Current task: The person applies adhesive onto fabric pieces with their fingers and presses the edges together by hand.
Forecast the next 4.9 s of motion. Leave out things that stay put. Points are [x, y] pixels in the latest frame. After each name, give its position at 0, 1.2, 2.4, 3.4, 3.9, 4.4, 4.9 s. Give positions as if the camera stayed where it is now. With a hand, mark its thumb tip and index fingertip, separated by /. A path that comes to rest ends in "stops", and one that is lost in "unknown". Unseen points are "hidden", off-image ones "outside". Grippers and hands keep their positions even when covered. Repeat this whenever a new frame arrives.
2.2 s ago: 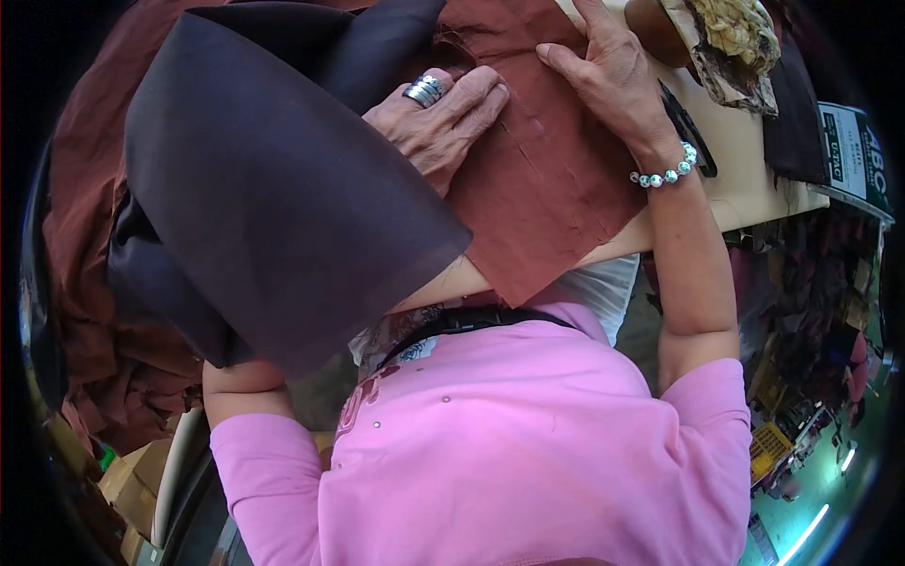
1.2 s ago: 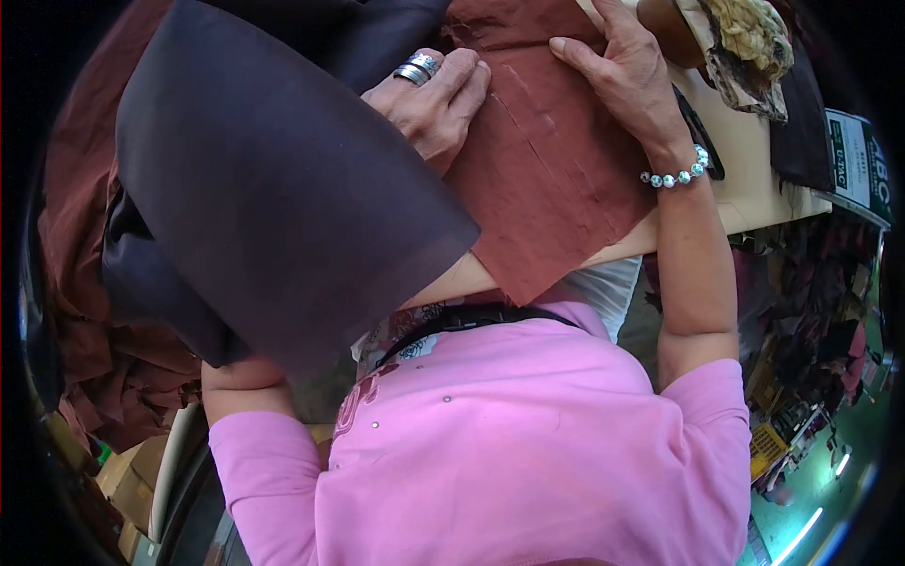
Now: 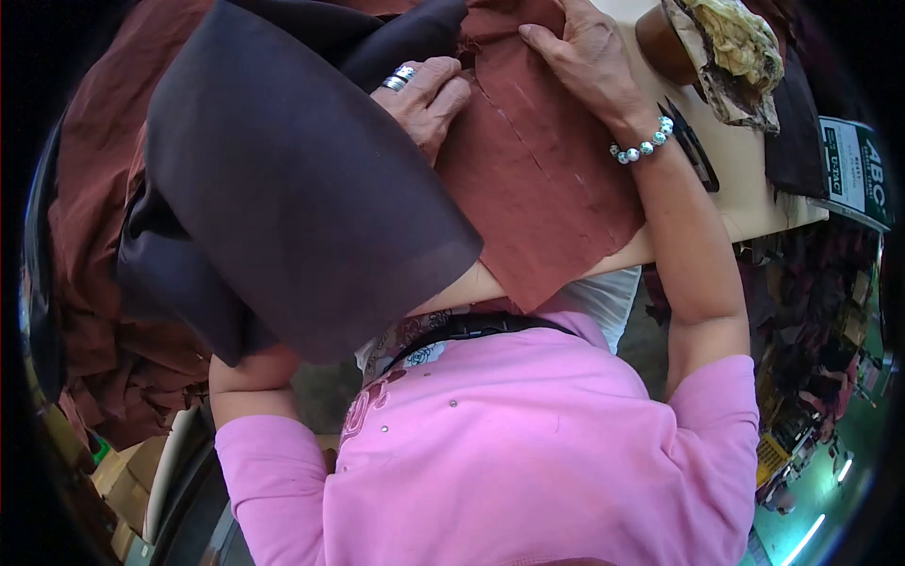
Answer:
rust-brown fabric piece: [537, 163] [524, 179] [526, 202] [518, 207] [537, 91] [552, 144] [555, 127]
dark navy fabric piece: [297, 191] [291, 184] [308, 134] [311, 108] [318, 89] [328, 102] [338, 109]
left hand: [423, 103]/[471, 74] [423, 106]/[472, 73] [389, 128]/[388, 71] [438, 139]/[452, 70] [495, 138]/[516, 72] [505, 153]/[531, 83] [525, 186]/[554, 110]
right hand: [532, 27]/outside [526, 36]/outside [487, 110]/[445, 76] [476, 102]/[433, 54] [525, 172]/[497, 127] [587, 275]/[577, 252] [583, 243]/[565, 213]

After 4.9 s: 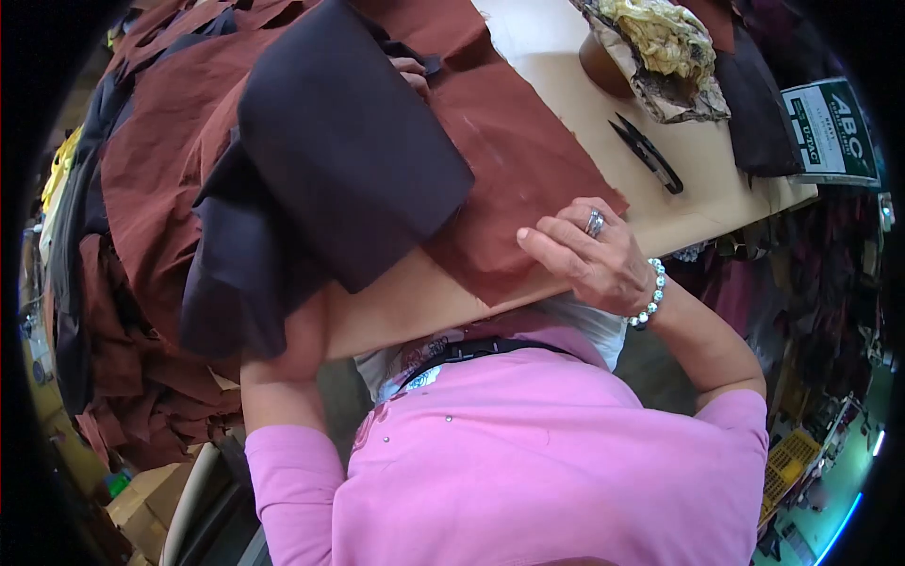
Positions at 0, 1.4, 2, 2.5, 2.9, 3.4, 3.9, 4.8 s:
rust-brown fabric piece: [509, 163] [473, 138] [455, 107] [433, 121] [432, 97] [181, 194] [334, 55] [448, 51]
dark navy fabric piece: [332, 170] [308, 198] [280, 194] [252, 202] [268, 191] [295, 254] [315, 256] [163, 144]
left hand: [493, 217]/[506, 148] [433, 181]/[422, 108] [357, 159]/[336, 98] [333, 159]/[314, 109] [320, 166]/[301, 120] [287, 201]/[267, 158] [185, 210]/[172, 193] unknown
right hand: [551, 261]/[524, 235] outside outside [450, 4]/outside [440, 12]/outside [149, 160]/[110, 149] [119, 246]/[97, 245] [379, 140]/[322, 79]

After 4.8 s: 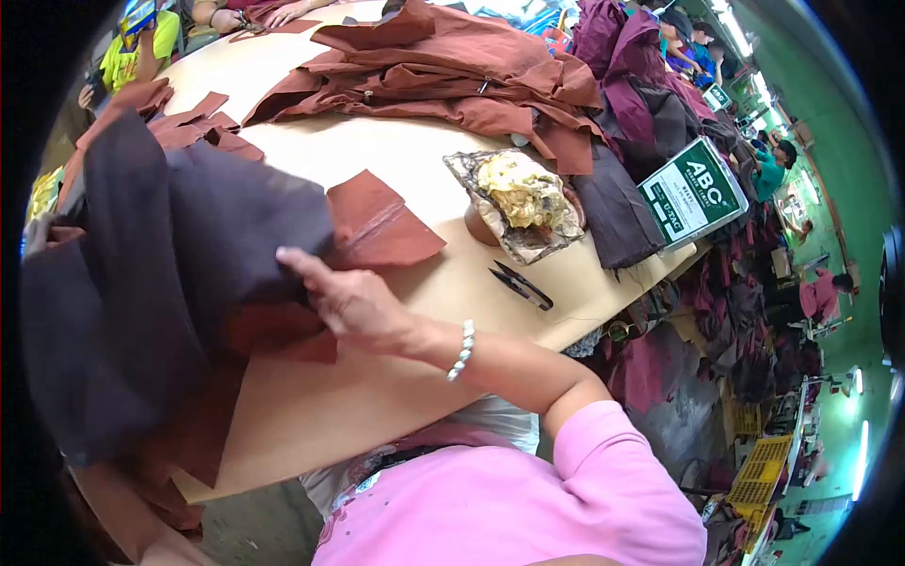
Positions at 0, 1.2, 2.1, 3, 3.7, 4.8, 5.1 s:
rust-brown fabric piece: [371, 233] [337, 225] [325, 238] [327, 233] [318, 238] [326, 380] [347, 358]
dark navy fabric piece: [163, 269] [259, 294] [244, 305] [222, 311] [208, 329] [201, 366] [217, 359]
left hand: [58, 250]/[55, 231] [210, 293]/[205, 275] [194, 290]/[191, 298] [117, 292]/[111, 292] [107, 263]/[96, 257] [300, 399]/[293, 378] [314, 380]/[295, 344]
right hand: [324, 301]/[287, 252] [332, 295]/[313, 257] [332, 301]/[317, 265] [333, 303]/[317, 271] [332, 300]/[315, 271] [295, 304]/[253, 264] [308, 259]/[288, 212]

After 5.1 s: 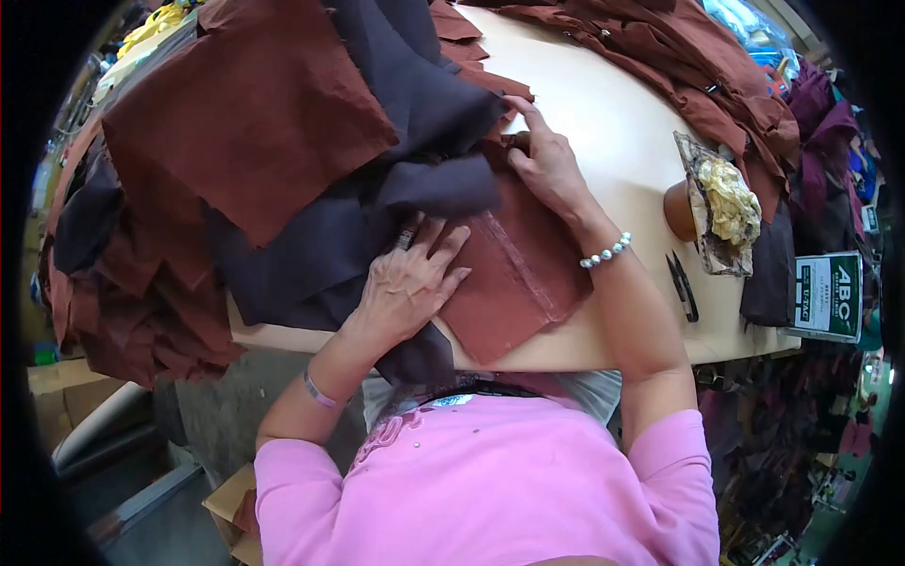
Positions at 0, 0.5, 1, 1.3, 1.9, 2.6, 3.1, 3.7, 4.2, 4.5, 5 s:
rust-brown fabric piece: [509, 269] [515, 254] [516, 253] [527, 250] [539, 274] [546, 277] [543, 287] [557, 297] [558, 305] [548, 274] [549, 263]
dark navy fabric piece: [361, 205] [362, 200] [358, 216] [390, 203] [451, 176] stops
left hand: [462, 274]/[462, 229] [460, 275]/[460, 226] [460, 267]/[463, 223] [478, 286]/[490, 253] [530, 250]/[546, 234] [535, 251]/[542, 239] [537, 256]/[544, 254] [564, 272]/[575, 270] [569, 280]/[587, 280] [545, 247]/[544, 238] [518, 232]/[530, 226]
right hand: [510, 152]/[508, 97] [574, 104]/[593, 77] [530, 173]/[535, 114] [561, 179]/[554, 128] [553, 176]/[549, 139] [549, 176]/[542, 141] [550, 184]/[537, 147] [552, 181]/[534, 148] [555, 179]/[537, 147] [557, 180]/[537, 148] [557, 180]/[544, 158]

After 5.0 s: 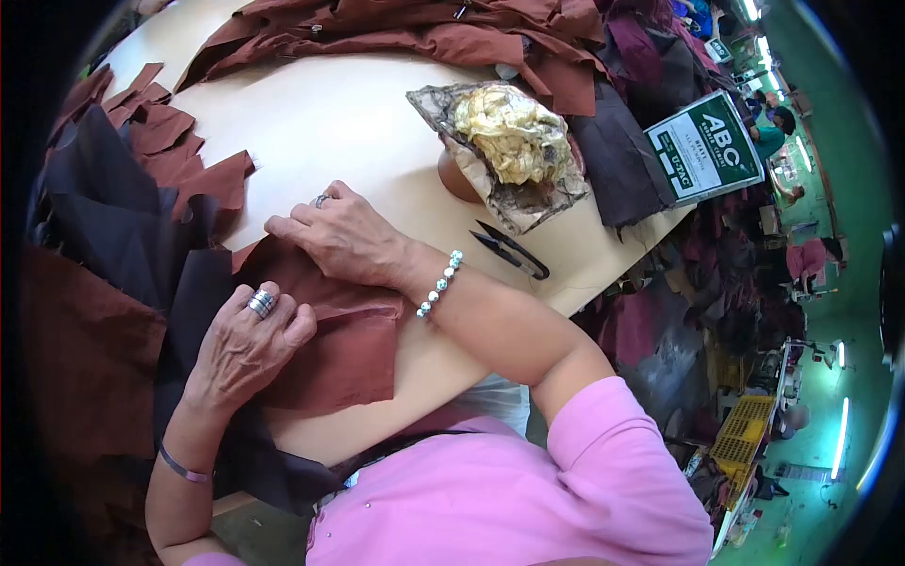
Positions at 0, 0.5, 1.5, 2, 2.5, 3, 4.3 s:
rust-brown fabric piece: [337, 333] [329, 330] [318, 322] [314, 329] [312, 330] [309, 332] [288, 298]
dark navy fabric piece: [163, 269] [163, 269] [144, 258] [143, 255] [137, 254] [136, 252] [199, 383]
left hand: [287, 327]/[292, 315] [275, 333]/[277, 320] [238, 326]/[242, 311] [224, 324]/[226, 313] [218, 323]/[221, 310] [205, 325]/[204, 313] [339, 359]/[352, 331]
right hand: [303, 238]/[277, 228] [300, 239]/[272, 227] [304, 236]/[272, 227] [304, 236]/[271, 227] [306, 233]/[273, 227] [298, 234]/[276, 226] [333, 263]/[280, 219]

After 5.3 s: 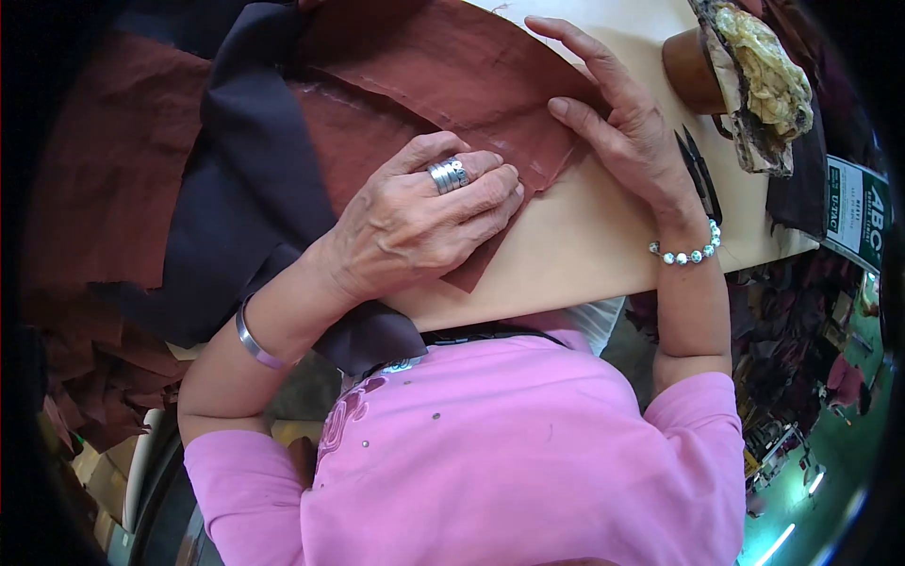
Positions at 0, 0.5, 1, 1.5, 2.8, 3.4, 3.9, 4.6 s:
rust-brown fabric piece: [445, 113] [454, 111] [472, 116] [458, 113] [469, 142] [468, 147] [473, 159] [456, 141]
left hand: [476, 221]/[521, 192] [489, 240]/[534, 221] [466, 205]/[511, 172] [441, 194]/[482, 156] [431, 182]/[448, 133] [408, 176]/[433, 126] [418, 183]/[450, 131] [404, 156]/[407, 107]
right hand: [557, 103]/[537, 25] [556, 102]/[533, 31] [555, 103]/[533, 29] [535, 76]/outside [497, 56]/outside [494, 72]/outside [548, 184]/[472, 52] [466, 24]/outside

